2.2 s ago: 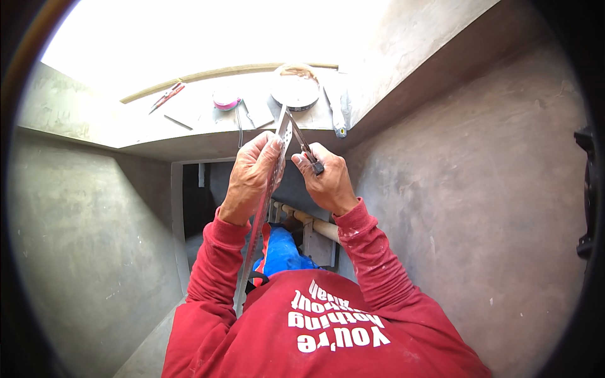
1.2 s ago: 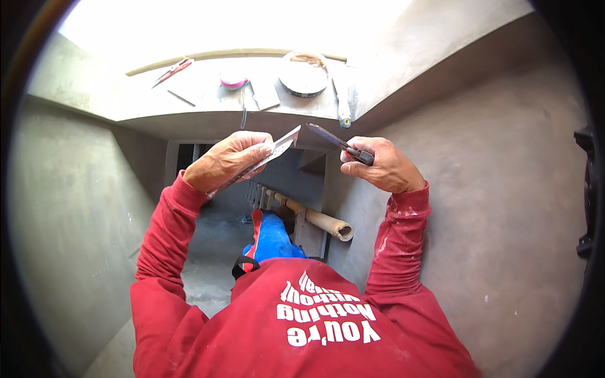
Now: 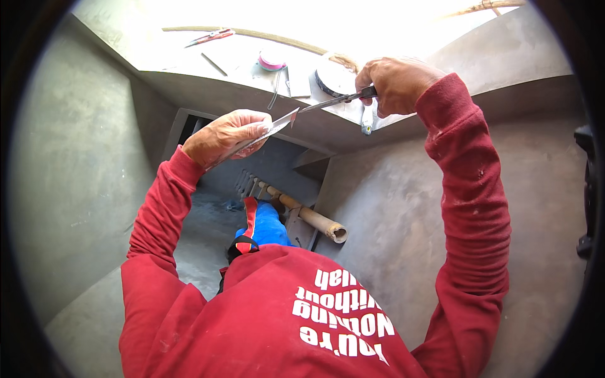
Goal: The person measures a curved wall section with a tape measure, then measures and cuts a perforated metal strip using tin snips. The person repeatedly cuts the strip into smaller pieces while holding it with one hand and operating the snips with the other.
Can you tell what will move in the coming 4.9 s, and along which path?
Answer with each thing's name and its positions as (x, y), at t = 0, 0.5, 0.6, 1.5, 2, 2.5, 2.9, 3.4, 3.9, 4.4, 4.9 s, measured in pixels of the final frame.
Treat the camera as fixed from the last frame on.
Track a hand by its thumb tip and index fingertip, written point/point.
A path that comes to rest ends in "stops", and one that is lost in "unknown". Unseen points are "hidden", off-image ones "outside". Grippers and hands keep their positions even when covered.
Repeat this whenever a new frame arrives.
perforated metal strip: (255, 140) (259, 134) (259, 135) (247, 133) (234, 127) (254, 112) (275, 115) (281, 116) (295, 115) (303, 99) (314, 101)
tin snips with red and black handles: (348, 97) (347, 88) (348, 87) (342, 86) (333, 78) (347, 62) (369, 70) (374, 63) (357, 64) (367, 63) (375, 64)
left hand: (271, 125)/(262, 143) (273, 119)/(265, 137) (273, 117)/(264, 135) (270, 113)/(259, 130) (256, 108)/(246, 124) (268, 90)/(265, 104) (297, 92)/(295, 109) (301, 92)/(296, 109) (302, 95)/(293, 112) (300, 99)/(293, 96) (317, 96)/(308, 97)
right hand: (386, 111)/(369, 100) (381, 106)/(374, 92) (378, 104)/(374, 90) (364, 101)/(376, 88) (351, 91)/(359, 74) (313, 84)/(318, 84) (326, 84)/(330, 78) (335, 82)/(339, 77) (336, 78)/(341, 70) (334, 84)/(337, 84) (347, 72)/(360, 63)

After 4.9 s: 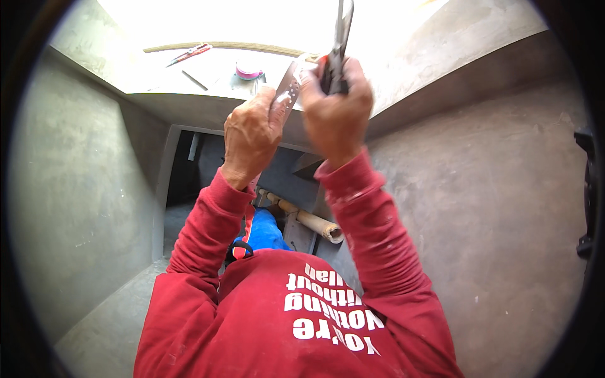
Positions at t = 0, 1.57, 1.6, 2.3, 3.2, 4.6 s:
perforated metal strip: (282, 106) (257, 146) (256, 146) (237, 139) (252, 161) (264, 190)
tin snips with red and black handles: (337, 59) (308, 108) (312, 109) (334, 101) (332, 211) (327, 293)
left hand: (283, 100)/(276, 102) (279, 97)/(283, 113) (277, 97)/(282, 114) (249, 100)/(252, 123) (274, 158)/(265, 181) (298, 256)/(291, 261)
right hand: (308, 72)/(321, 61) (304, 130)/(315, 115) (306, 128)/(316, 114) (318, 114)/(315, 114) (327, 233)/(326, 227) (325, 300)/(330, 307)

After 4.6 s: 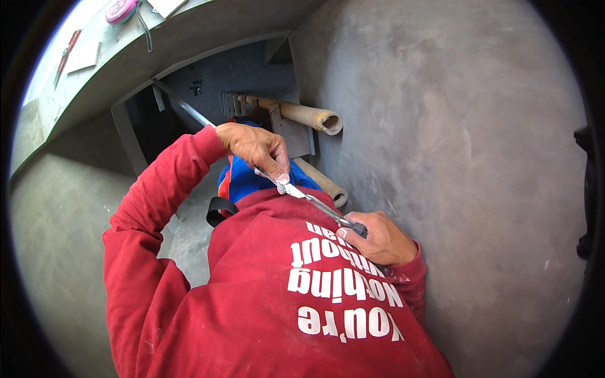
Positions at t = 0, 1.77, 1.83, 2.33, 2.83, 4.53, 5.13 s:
perforated metal strip: (207, 123) (208, 126) (207, 126) (207, 126) (206, 124) (152, 155) (175, 166)
tin snips with red and black handles: (340, 218) (346, 218) (346, 218) (347, 218) (354, 211) (304, 104) (298, 66)
left hand: (287, 185)/(283, 190) (291, 186)/(282, 190) (289, 186)/(280, 189) (290, 187)/(280, 190) (289, 180)/(283, 183) (69, 301)/(65, 296) (110, 298)/(114, 299)
right hand: (341, 231)/(350, 233) (346, 229)/(355, 231) (347, 228)/(356, 231) (346, 230)/(357, 232) (351, 223)/(359, 222) (288, 105)/(287, 105) (263, 65)/(269, 66)

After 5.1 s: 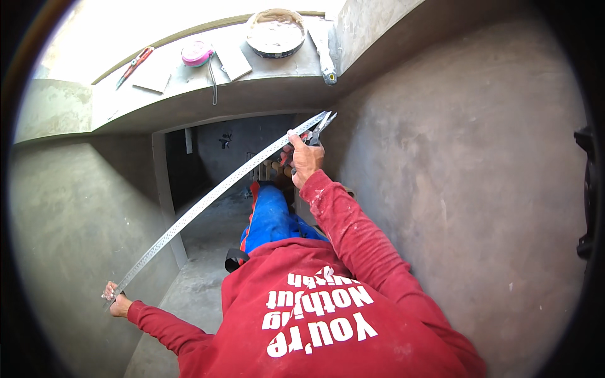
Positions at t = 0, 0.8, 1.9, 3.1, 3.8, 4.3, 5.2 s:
perforated metal strip: (208, 199) (248, 167) (254, 159) stops
tin snips with red and black handles: (315, 138) (313, 123) (305, 127) (299, 122) (301, 123) (305, 122) (306, 123)
left hand: (103, 296)/(107, 300) (174, 191)/(177, 181) (266, 107)/(269, 115) (270, 107)/(273, 114) (273, 110)/(279, 114) (275, 111)/(281, 113) (275, 106)/(278, 117)

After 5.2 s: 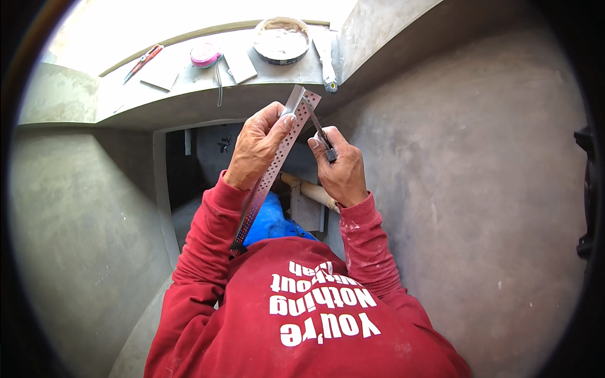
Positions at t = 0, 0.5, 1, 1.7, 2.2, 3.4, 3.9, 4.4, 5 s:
perforated metal strip: (270, 173) (268, 183) (266, 185) (270, 176) (294, 118) (297, 119) (297, 139) (300, 119) (298, 140)
left hand: (293, 115)/(295, 127) (294, 118)/(286, 130) (292, 118)/(284, 129) (292, 123)/(287, 136) (293, 125)/(284, 135) (295, 126)/(286, 138) (297, 125)/(291, 140) (297, 125)/(287, 137) (301, 124)/(293, 138)

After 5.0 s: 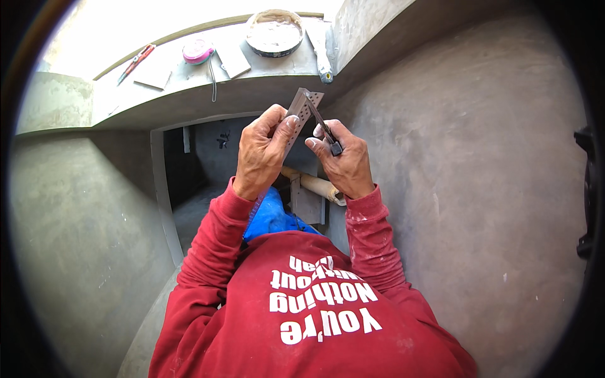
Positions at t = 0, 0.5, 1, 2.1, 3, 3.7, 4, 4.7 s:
perforated metal strip: (294, 134) (296, 111) (288, 130) (234, 135) (220, 150) (213, 160) (212, 161) (193, 176)
tin snips with red and black handles: (327, 130) (324, 131) (322, 130) (262, 29) (246, 74) (246, 64) (246, 70) (248, 73)
left hand: (296, 118)/(289, 132) (294, 117)/(284, 130) (289, 118)/(280, 133) (236, 124)/(231, 133) (219, 143)/(211, 156) (212, 147)/(205, 158) (210, 146)/(204, 158) (199, 154)/(198, 165)
right hand: (309, 138)/(321, 137) (305, 138)/(319, 141) (307, 140)/(319, 142) (306, 40)/(289, 40) (250, 56)/(263, 51) (278, 43)/(279, 46) (283, 47)/(282, 52) (292, 72)/(282, 49)

